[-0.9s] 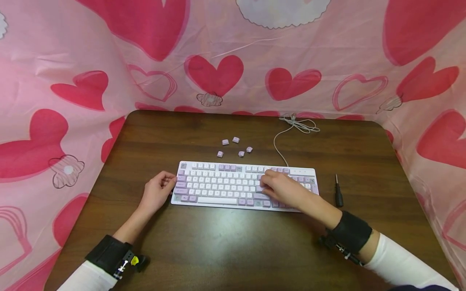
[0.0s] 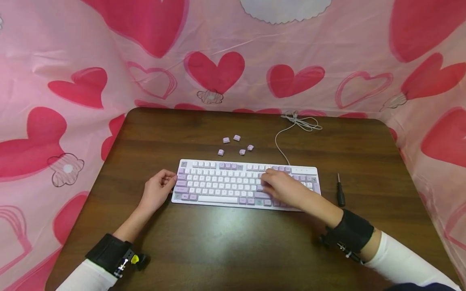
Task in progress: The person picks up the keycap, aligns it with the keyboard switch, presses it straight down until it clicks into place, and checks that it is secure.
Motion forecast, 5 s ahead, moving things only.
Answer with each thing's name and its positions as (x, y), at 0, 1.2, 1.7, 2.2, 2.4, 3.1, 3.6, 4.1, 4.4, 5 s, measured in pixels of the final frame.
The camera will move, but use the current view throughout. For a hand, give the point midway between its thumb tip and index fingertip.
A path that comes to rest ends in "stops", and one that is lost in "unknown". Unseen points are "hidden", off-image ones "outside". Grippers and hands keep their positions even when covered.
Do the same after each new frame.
right hand: (263, 191) (264, 190) (264, 190) (264, 190) (264, 190) (266, 190) (252, 157) (243, 138) (237, 137) (242, 142)

